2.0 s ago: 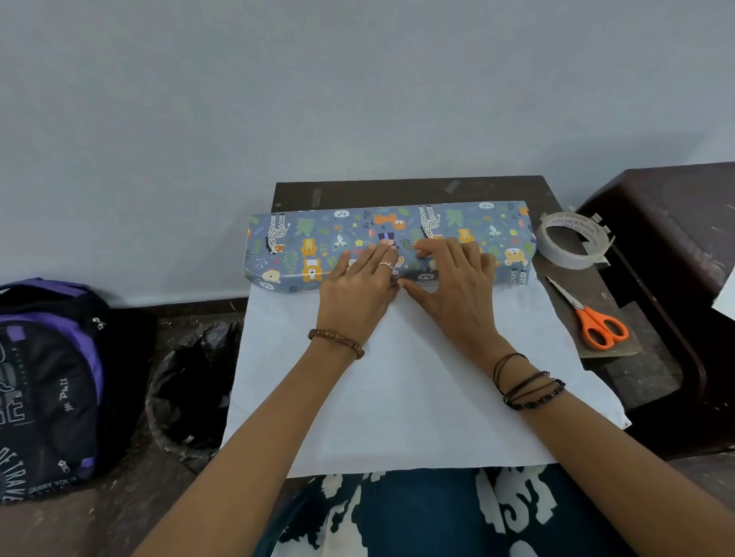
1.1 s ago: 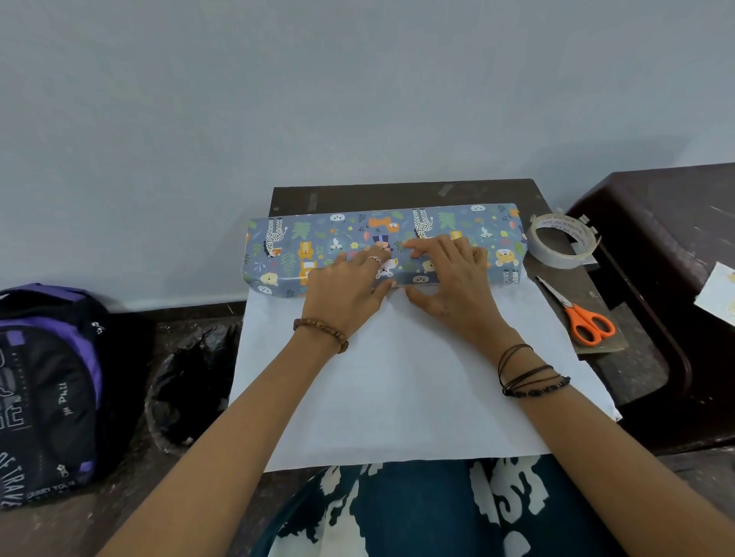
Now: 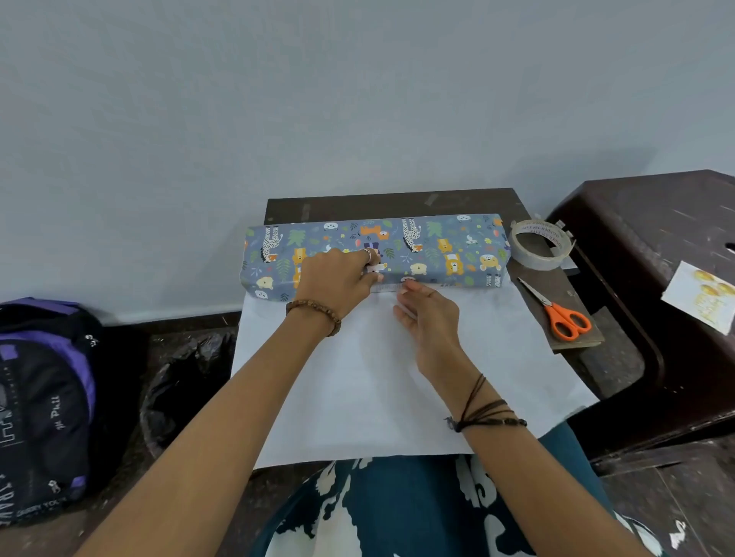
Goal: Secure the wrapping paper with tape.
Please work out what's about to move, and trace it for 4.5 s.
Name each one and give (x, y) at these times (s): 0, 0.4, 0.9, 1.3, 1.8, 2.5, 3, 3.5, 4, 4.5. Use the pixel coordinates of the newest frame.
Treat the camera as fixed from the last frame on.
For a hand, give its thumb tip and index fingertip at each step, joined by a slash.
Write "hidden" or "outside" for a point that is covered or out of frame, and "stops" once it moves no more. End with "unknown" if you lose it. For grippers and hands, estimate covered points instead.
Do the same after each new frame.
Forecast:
left hand: (380, 264)/(373, 249) (371, 255)/(369, 250) (379, 272)/(377, 243) (380, 269)/(376, 240) (382, 310)/(394, 310) (407, 339)/(433, 312) (372, 259)/(383, 247) (356, 271)/(369, 269) (385, 234)/(362, 234) (392, 215)/(393, 216)
right hand: (398, 296)/(399, 285) (403, 296)/(415, 288) (388, 279)/(390, 263) (393, 281)/(391, 262) (396, 275)/(391, 258) (386, 276)/(389, 254) (390, 279)/(401, 257) (411, 408)/(400, 357) (434, 272)/(432, 257) (413, 198)/(423, 197)

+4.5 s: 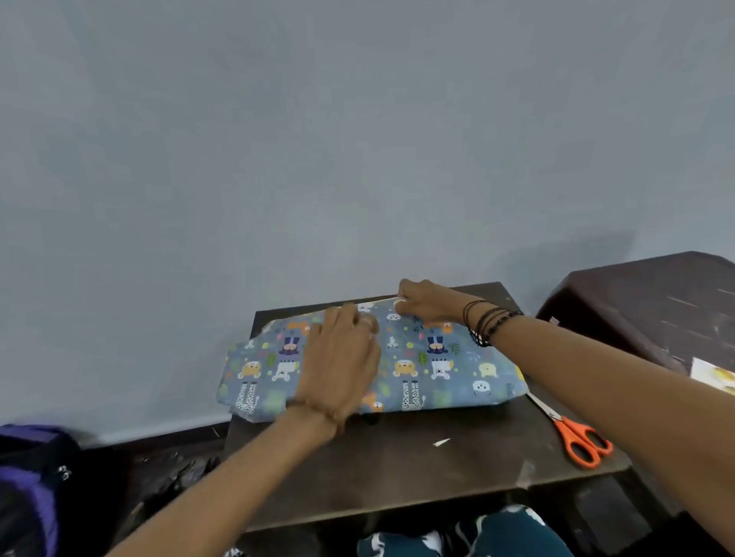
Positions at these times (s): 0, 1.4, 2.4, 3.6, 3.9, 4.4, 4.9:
box in blue animal-print wrapping paper: (373, 358) (373, 381) (399, 385) (357, 403) (357, 398) (361, 390) (364, 393)
left hand: (372, 334)/(374, 333) (327, 351)/(365, 359) (459, 484)/(420, 483) (386, 423)/(355, 360) (363, 380)/(330, 341) (360, 380)/(353, 344) (378, 392)/(386, 369)
right hand: (397, 304)/(407, 303) (371, 390)/(405, 360) (396, 401)/(427, 339) (396, 394)/(347, 343) (394, 391)/(368, 329) (401, 409)/(399, 386) (402, 400)/(412, 399)

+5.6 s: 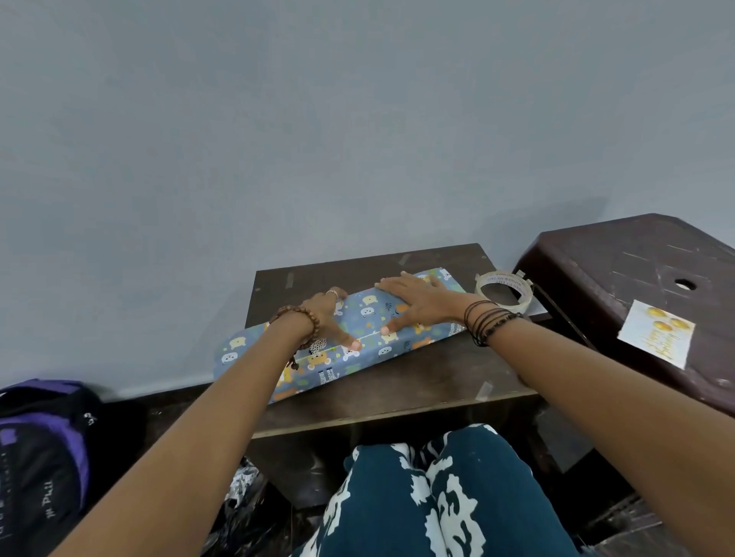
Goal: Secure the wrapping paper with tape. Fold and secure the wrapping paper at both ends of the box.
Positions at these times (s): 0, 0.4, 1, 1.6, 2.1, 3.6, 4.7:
box in blue animal-print wrapping paper: (348, 332) (348, 331) (368, 328) (368, 331) (369, 334) (337, 335) (340, 334)
small piece of clear tape: hidden hidden hidden hidden hidden (469, 273) (330, 295)
left hand: (360, 347)/(346, 296) (347, 334)/(303, 289) (383, 314)/(352, 293) (403, 338)/(376, 280) (382, 328)/(354, 298) (345, 331)/(323, 297) (343, 335)/(323, 330)
right hand: (381, 328)/(375, 282) (377, 327)/(374, 279) (372, 334)/(394, 326) (405, 322)/(399, 308) (386, 316)/(384, 297) (472, 267)/(472, 270) (338, 289)/(337, 297)

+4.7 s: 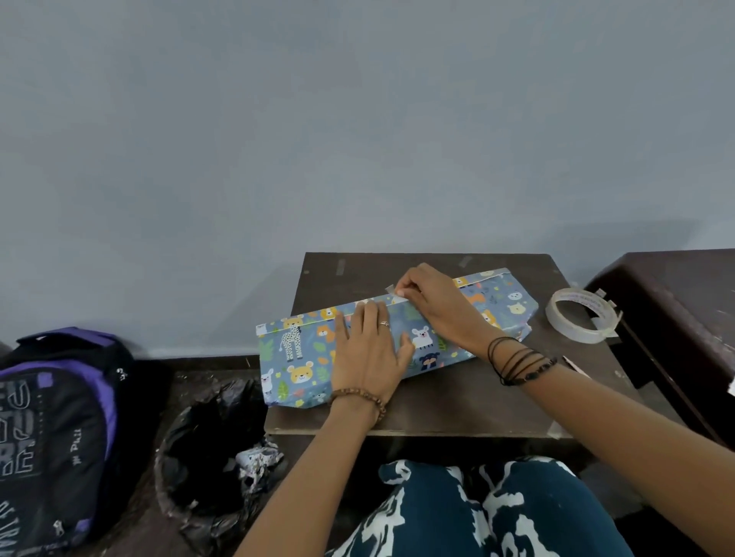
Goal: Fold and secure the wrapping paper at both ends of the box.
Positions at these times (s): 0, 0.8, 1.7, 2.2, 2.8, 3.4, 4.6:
box in blue animal-print wrapping paper: (396, 334) (399, 333) (401, 334) (397, 335) (484, 260) (489, 260) (457, 340)
left hand: (402, 337)/(376, 327) (407, 331)/(390, 290) (402, 320)/(391, 297) (429, 283)/(411, 268) (545, 196)/(507, 203) (477, 240)/(460, 259) (418, 394)/(423, 364)
right hand: (402, 285)/(399, 294) (404, 294)/(404, 299) (418, 313)/(401, 288) (487, 332)/(519, 342) (560, 261)/(573, 255) (550, 314)/(571, 255) (494, 359)/(478, 353)

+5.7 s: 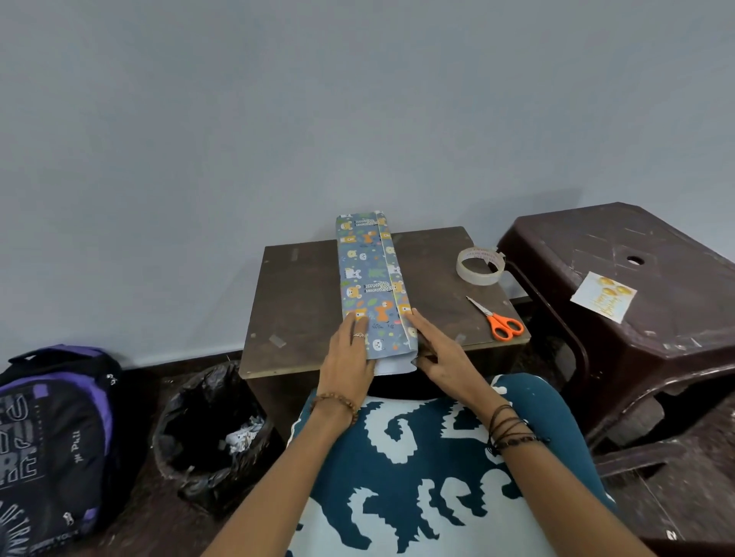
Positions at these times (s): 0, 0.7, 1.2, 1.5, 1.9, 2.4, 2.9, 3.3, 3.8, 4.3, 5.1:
left hand: (372, 347)/(363, 310) (339, 346)/(356, 317) (352, 345)/(357, 328) (348, 342)/(359, 340) (356, 348)/(360, 342) (350, 354)/(361, 346) (363, 357)/(363, 353) (362, 349)/(358, 350) (366, 348)/(365, 343) (365, 342)/(365, 331) (374, 340)/(371, 326)
right hand: (416, 358)/(404, 313) (417, 342)/(402, 318) (408, 336)/(399, 315) (413, 333)/(412, 334) (419, 337)/(412, 338) (418, 339)/(405, 334) (426, 353)/(410, 339) (414, 351)/(405, 340) (405, 332)/(412, 334) (402, 331)/(412, 323) (403, 325)/(404, 319)

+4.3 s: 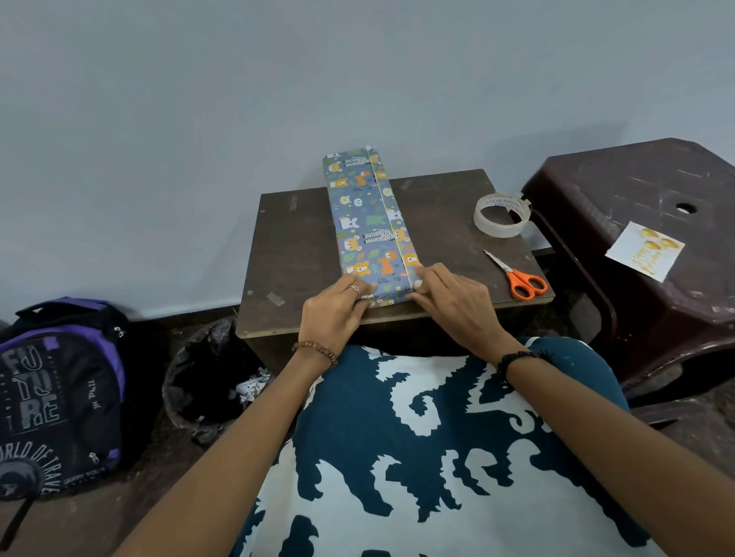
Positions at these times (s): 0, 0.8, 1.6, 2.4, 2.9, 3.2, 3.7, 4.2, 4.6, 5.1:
roll of clear tape: (501, 215) (501, 215) (501, 215) (464, 230) stops
small piece of clear tape: hidden hidden hidden hidden (452, 215) (455, 211) (471, 183) (462, 199) (445, 254) (430, 275)
left hand: (370, 302)/(371, 290) (380, 299)/(376, 285) (416, 276)/(411, 248) (422, 250)/(430, 221) (433, 260)/(430, 248) (435, 244)/(441, 234) (434, 244)/(444, 229) (421, 264)/(417, 229) (427, 265)/(419, 232) (430, 265)/(417, 232)
right hand: (411, 290)/(422, 282) (412, 284)/(414, 276) (446, 253)/(436, 243) (455, 212)/(455, 224) (448, 210)/(453, 220) (452, 209)/(457, 214) (474, 173)/(470, 181) (463, 192)/(459, 200) (449, 246)/(445, 255) (437, 269)/(434, 278)

